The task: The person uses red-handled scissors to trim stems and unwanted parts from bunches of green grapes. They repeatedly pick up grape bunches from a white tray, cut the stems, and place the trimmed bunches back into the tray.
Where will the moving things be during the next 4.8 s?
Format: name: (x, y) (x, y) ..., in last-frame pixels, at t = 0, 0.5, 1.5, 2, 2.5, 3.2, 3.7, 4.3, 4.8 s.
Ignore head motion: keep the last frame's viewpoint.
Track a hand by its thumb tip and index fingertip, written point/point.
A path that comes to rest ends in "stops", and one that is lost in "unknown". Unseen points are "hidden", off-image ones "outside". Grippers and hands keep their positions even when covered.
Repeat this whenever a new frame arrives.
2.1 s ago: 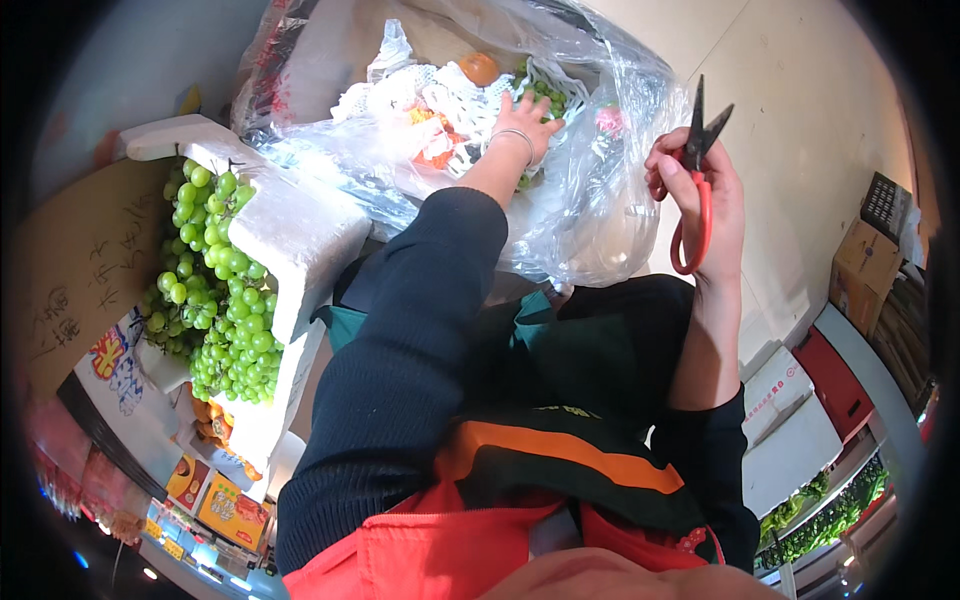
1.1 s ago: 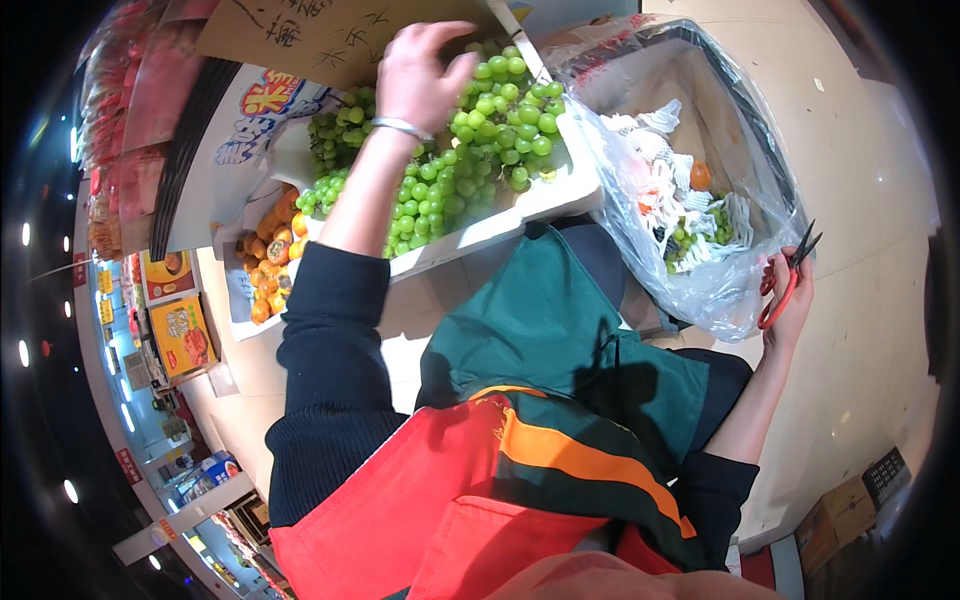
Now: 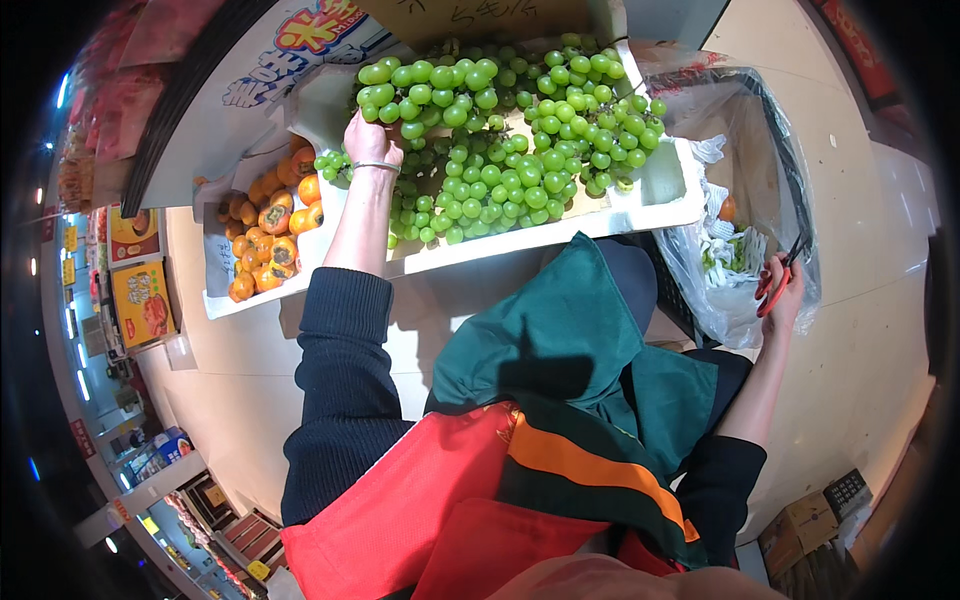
large green grape bunch: (429, 90) (358, 88) (417, 126) (451, 121) stops
left hand: (365, 94)/(375, 90) (309, 107)/(316, 99) (351, 108)/(342, 109) (501, 84)/(513, 53) (492, 98)/(499, 70) (483, 112)/(475, 108) (477, 118)/(465, 112) (522, 66)/(516, 52) (506, 55)/(507, 46)

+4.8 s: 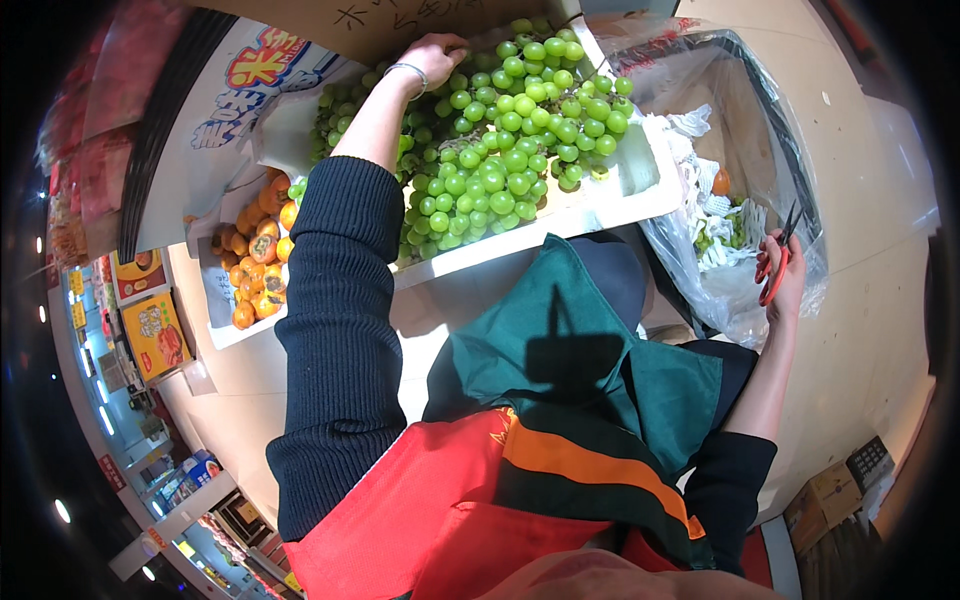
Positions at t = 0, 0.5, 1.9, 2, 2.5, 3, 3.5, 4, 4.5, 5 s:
single green grape: hidden hidden hidden hidden hidden hidden hidden hidden (536, 94) (683, 193)
left hand: (463, 52)/(464, 42) (472, 61)/(467, 45) (552, 151)/(538, 132) (547, 154)/(543, 137) (537, 159)/(544, 136) (537, 143)/(538, 128) (535, 135)/(535, 127) (531, 130)/(529, 125) (529, 80)/(557, 86) (555, 109)/(542, 97)

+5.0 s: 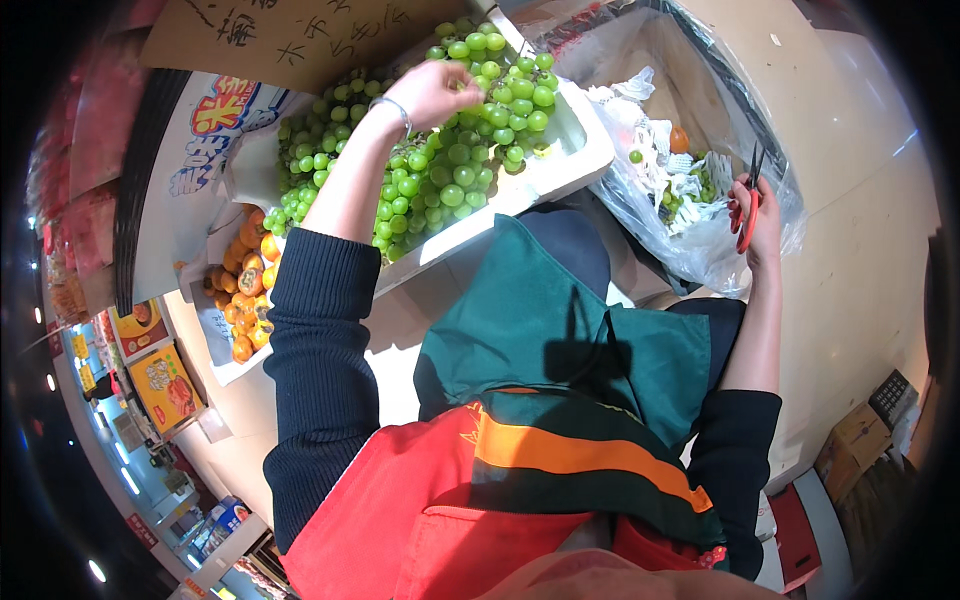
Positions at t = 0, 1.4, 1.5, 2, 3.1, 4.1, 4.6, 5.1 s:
left hand: (486, 99)/(475, 91) (452, 138)/(443, 128) (431, 166)/(427, 153) (386, 225)/(379, 213) (377, 193)/(376, 189) (306, 184)/(301, 173) (351, 278)/(346, 261) (313, 195)/(300, 180)

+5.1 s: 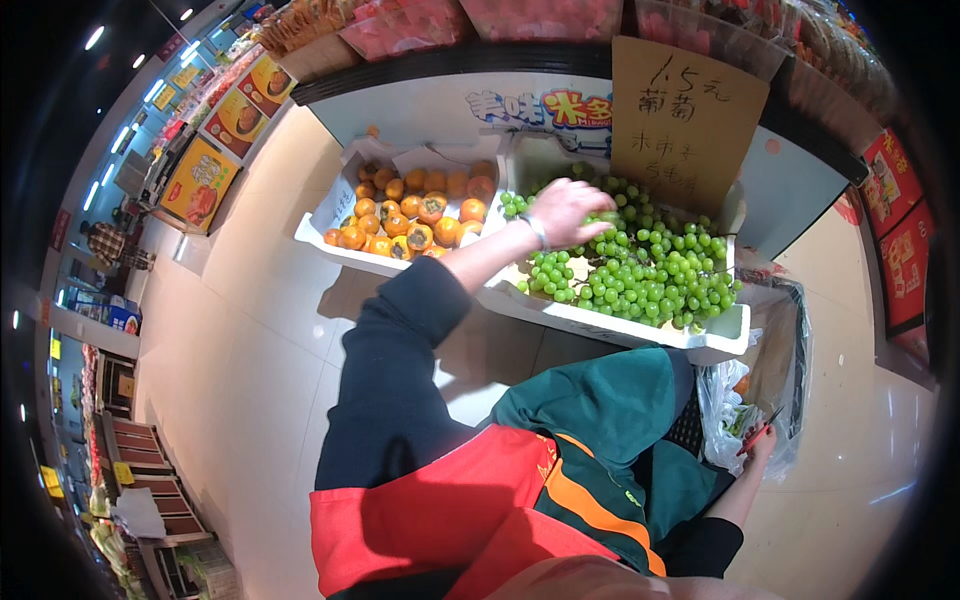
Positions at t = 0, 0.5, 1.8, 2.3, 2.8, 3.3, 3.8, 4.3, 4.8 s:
small green grape bunch: hidden hidden hidden hidden hidden (573, 185) (555, 180) (551, 139) (639, 200)
left hand: (609, 229)/(606, 213) (712, 290)/(714, 273) (505, 203)/(505, 191) (497, 215)/(502, 211) (505, 187)/(504, 187) (572, 183)/(560, 169) (550, 163)/(544, 160) (525, 128)/(541, 121) (609, 183)/(638, 172)
right hand: (759, 419)/(759, 423) (763, 432)/(762, 437) (759, 436)/(760, 438) (755, 435)/(757, 437) (756, 434)/(756, 437) (752, 438)/(753, 440) (752, 436)/(752, 437) (752, 433)/(753, 435) (754, 422)/(759, 420)

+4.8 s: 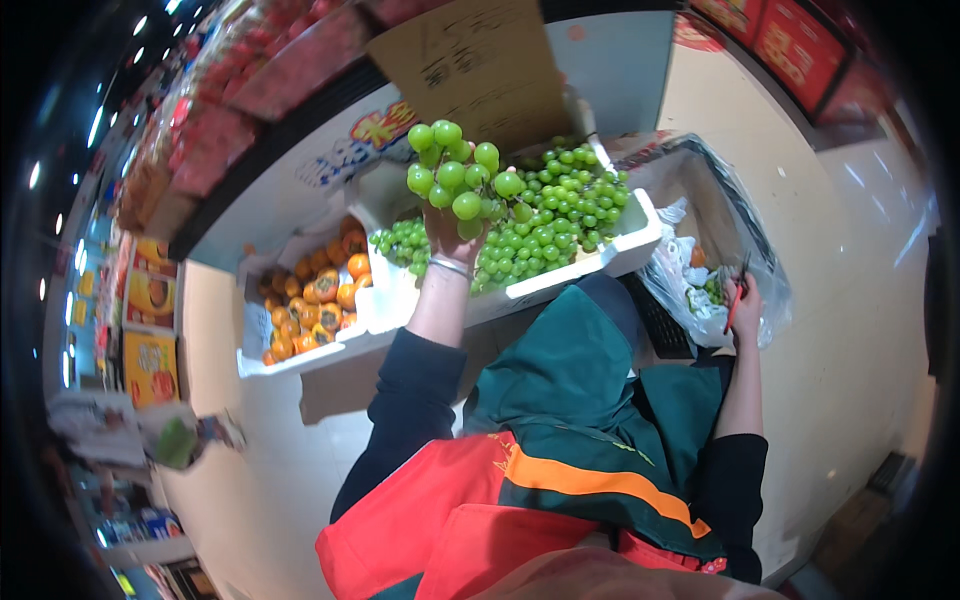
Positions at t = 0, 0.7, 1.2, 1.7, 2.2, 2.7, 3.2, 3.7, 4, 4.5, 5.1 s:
red-handled scissors: (737, 295) (732, 270) (730, 271) (724, 292) (717, 293) (728, 295) (723, 284) (712, 276) (708, 274) stops
small green grape bunch: (461, 172) (669, 172) (686, 178) (698, 198) (690, 198) (662, 184) (684, 195) (681, 198) (675, 196) (681, 200) (684, 202)
left hand: (425, 177)/(442, 149) (640, 151)/(665, 149) (661, 165)/(685, 162) (674, 181)/(693, 176) (669, 187)/(677, 180) (636, 168)/(658, 165) (660, 180)/(690, 177) (658, 181)/(683, 173) (652, 184)/(669, 173) (658, 189)/(667, 177) (661, 190)/(673, 174)
right hand: (727, 283)/(732, 278) (722, 266)/(737, 258) (717, 266)/(729, 261) (717, 274)/(726, 258) (706, 274)/(709, 281) (708, 282)/(731, 273) (700, 281)/(726, 270) (706, 267)/(719, 261) (693, 267)/(714, 261) (689, 269)/(710, 265) (691, 266)/(705, 264)

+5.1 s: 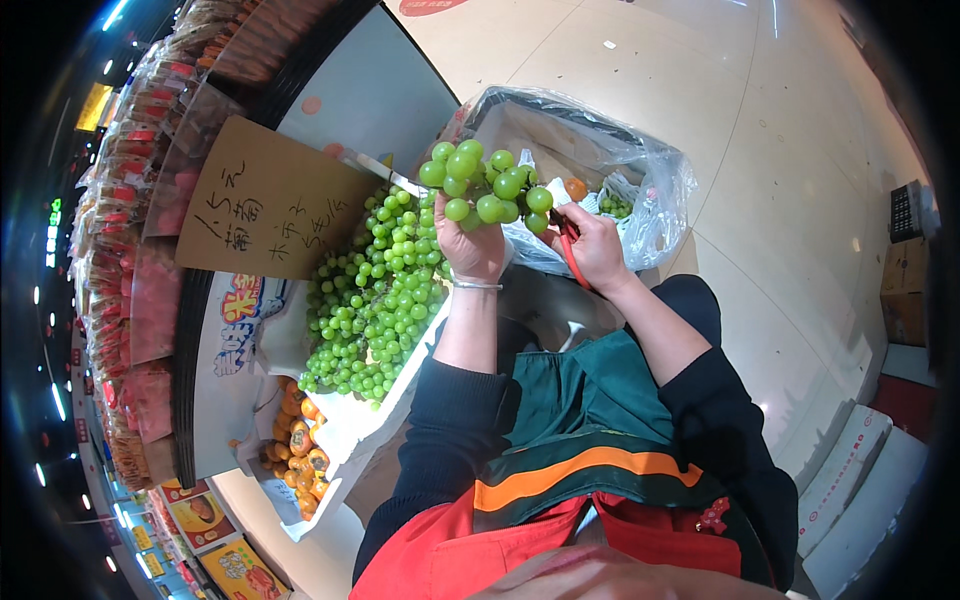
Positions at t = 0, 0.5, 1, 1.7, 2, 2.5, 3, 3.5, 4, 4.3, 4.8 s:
red-handled scissors: (564, 234) (561, 236) (558, 234) (564, 232) (568, 231) (562, 232) (565, 235) (603, 207) (602, 216) (599, 221) (597, 224)
small green grape bunch: (483, 184) (487, 184) (488, 181) (503, 176) (502, 176) (497, 177) (504, 181) (496, 190) (532, 204) (544, 209) (551, 210)
left hand: (450, 196)/(451, 171) (444, 195)/(459, 166) (449, 190)/(463, 165) (468, 181)/(473, 162) (468, 180)/(471, 161) (458, 181)/(476, 159) (465, 180)/(482, 160) (460, 181)/(481, 158) (499, 193)/(522, 164) (512, 197)/(533, 172) (527, 195)/(536, 191)
right hand: (538, 233)/(554, 218) (541, 226)/(552, 218) (540, 224)/(552, 223) (548, 220)/(555, 218) (546, 221)/(555, 218) (550, 220)/(553, 217) (541, 218)/(544, 215) (570, 202)/(582, 198) (585, 232)/(596, 204) (588, 234)/(593, 208) (577, 248)/(592, 209)

